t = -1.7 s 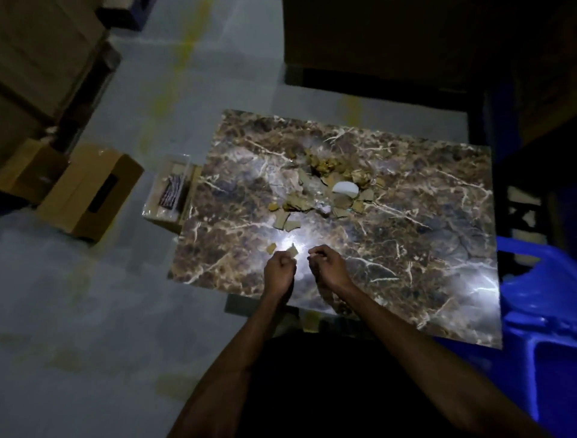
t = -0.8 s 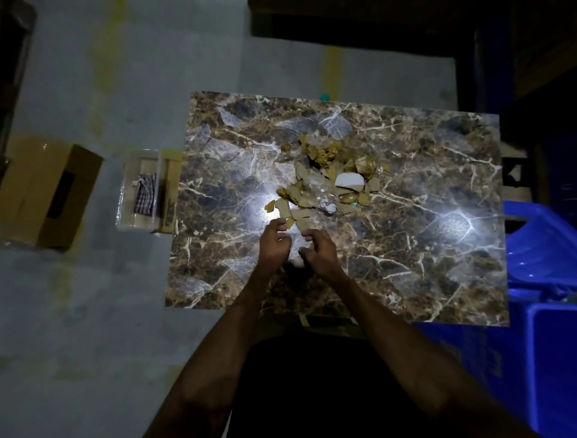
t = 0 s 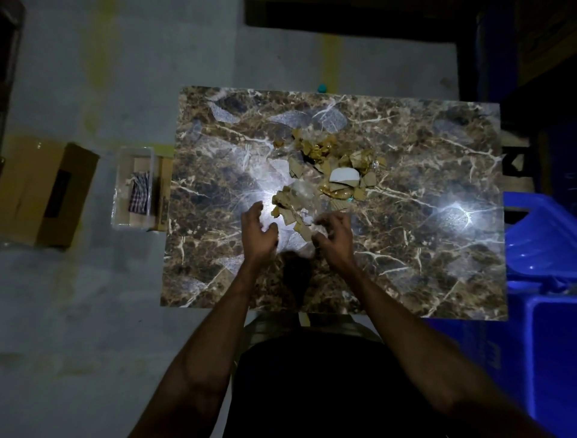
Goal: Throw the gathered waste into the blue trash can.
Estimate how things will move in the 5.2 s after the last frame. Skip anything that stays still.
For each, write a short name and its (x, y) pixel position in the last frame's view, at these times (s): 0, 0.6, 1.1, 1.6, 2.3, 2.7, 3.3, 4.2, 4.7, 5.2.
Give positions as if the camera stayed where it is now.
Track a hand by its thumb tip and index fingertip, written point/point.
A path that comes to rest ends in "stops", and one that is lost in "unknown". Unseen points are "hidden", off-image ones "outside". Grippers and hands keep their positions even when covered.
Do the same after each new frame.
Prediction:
bunch of cardboard scraps and clear plastic: (298, 204) (293, 201) (290, 205) (287, 191) (368, 192) (450, 240) (536, 337) (493, 325) (457, 331) (457, 331)
left hand: (274, 223)/(265, 205) (288, 201)/(280, 189) (285, 206)/(281, 198) (294, 199)/(285, 187) (385, 245)/(380, 220) (516, 346)/(519, 316) outside outside outside outside
right hand: (314, 232)/(317, 222) (301, 208)/(300, 196) (295, 209)/(294, 199) (306, 200)/(305, 184) (400, 252)/(411, 229) (547, 375)/(565, 343) outside outside outside outside

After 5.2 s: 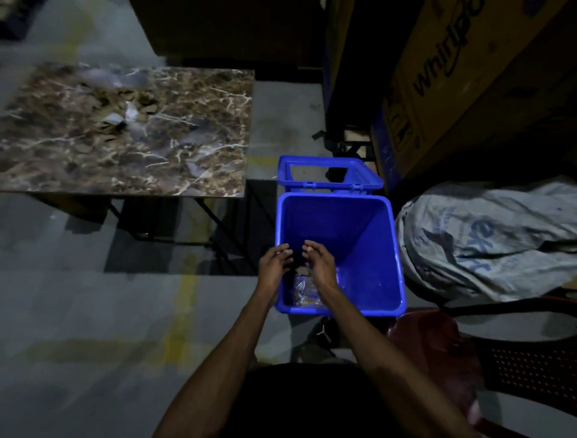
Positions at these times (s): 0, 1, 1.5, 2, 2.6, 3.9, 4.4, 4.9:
white piece with cardboard scraps: (113, 121) (113, 121) (113, 121) (113, 121) (112, 116) (109, 121) (81, 88) (79, 81)
left hand: (289, 256)/(290, 249) (102, 232)/(106, 226) (83, 159)/(84, 157) (74, 147)/(77, 146) (86, 127)/(88, 125) (99, 114)/(101, 110) (72, 79)/(69, 67) (67, 74)/(68, 63)
right hand: (308, 253)/(304, 245) (119, 217)/(111, 215) (105, 144)/(100, 144) (106, 138)/(107, 140) (112, 118)/(117, 112) (103, 112)/(108, 112) (72, 76)/(60, 64) (61, 64)/(59, 58)

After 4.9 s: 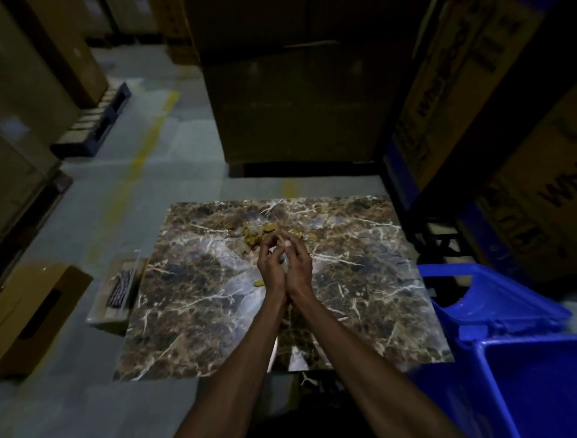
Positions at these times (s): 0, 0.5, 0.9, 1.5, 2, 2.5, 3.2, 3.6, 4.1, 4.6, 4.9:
white piece with cardboard scraps: (284, 252) (347, 318) (485, 411) outside outside hidden hidden hidden hidden hidden hidden
left hand: (279, 250)/(279, 237) (345, 321)/(349, 304) (501, 420)/(509, 405) outside outside outside outside outside (334, 407)/(330, 397) (295, 327)/(296, 320) (267, 311)/(267, 306)
right hand: (286, 245)/(280, 238) (352, 321)/(347, 307) (499, 413)/(494, 392) outside outside outside outside outside (350, 391)/(340, 385) (309, 328)/(303, 320) (285, 313)/(281, 309)

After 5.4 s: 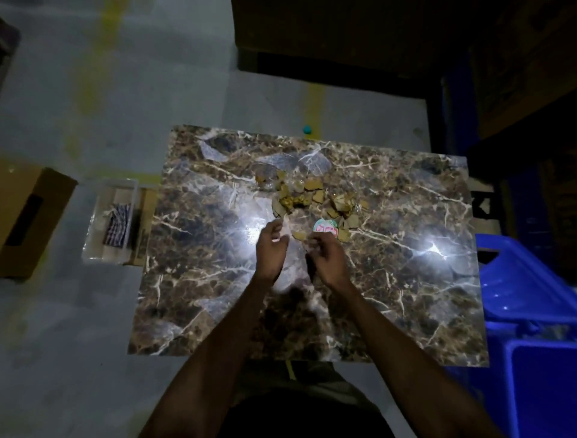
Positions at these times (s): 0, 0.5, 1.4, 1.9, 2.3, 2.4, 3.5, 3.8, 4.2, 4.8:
bunch of gold wrappers and cardboard scraps: (313, 200) (320, 210) (310, 217) (311, 220) (324, 217) (334, 221) (514, 390) (514, 395) (488, 381) (446, 362)
left hand: (287, 238)/(283, 223) (307, 217)/(295, 194) (316, 211)/(314, 200) (327, 219)/(326, 209) (355, 238)/(353, 229) (372, 250)/(363, 240) outside outside outside outside
right hand: (316, 252)/(311, 239) (316, 234)/(321, 223) (327, 216)/(324, 207) (331, 219)/(331, 206) (369, 241)/(359, 236) (376, 251)/(368, 246) outside outside outside outside

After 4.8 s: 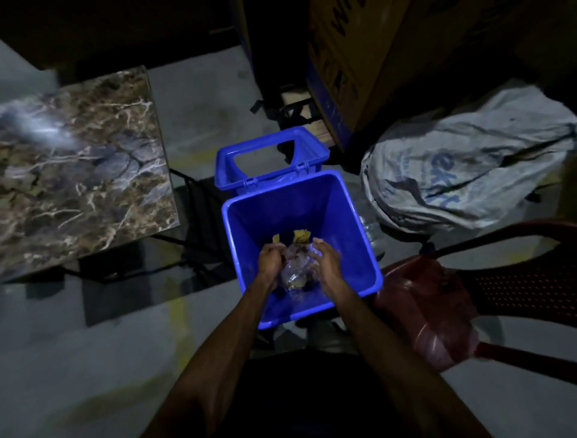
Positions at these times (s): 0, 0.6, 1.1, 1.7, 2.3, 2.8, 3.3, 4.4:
round pink and green label: hidden hidden hidden (16, 171) (16, 171) (16, 171) (16, 171) outside
left hand: (282, 255)/(286, 252) (275, 249)/(282, 250) (230, 287)/(235, 278) (98, 342)/(103, 329) (20, 268)/(26, 264) (29, 230)/(29, 225) (7, 198)/(7, 189) (10, 190)/outside
right hand: (317, 246)/(311, 242) (314, 249)/(306, 246) (261, 280)/(255, 275) (127, 315)/(122, 314) (55, 245)/(50, 244) (72, 212)/(71, 211) (26, 193)/(23, 187) outside/(5, 159)

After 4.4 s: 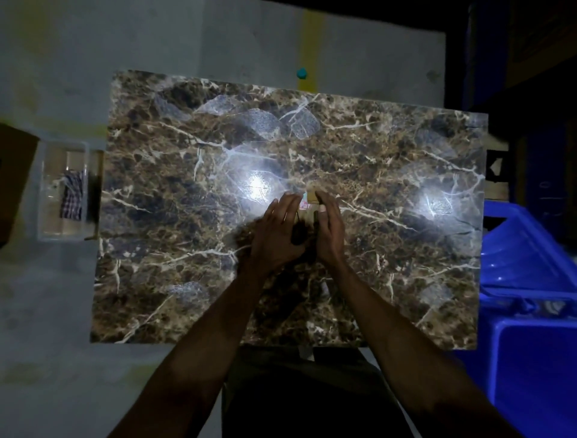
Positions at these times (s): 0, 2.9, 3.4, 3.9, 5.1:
small bunch of flat cardboard scraps: (307, 213) hidden outside outside hidden
round pink and green label: (304, 202) (314, 213) stops

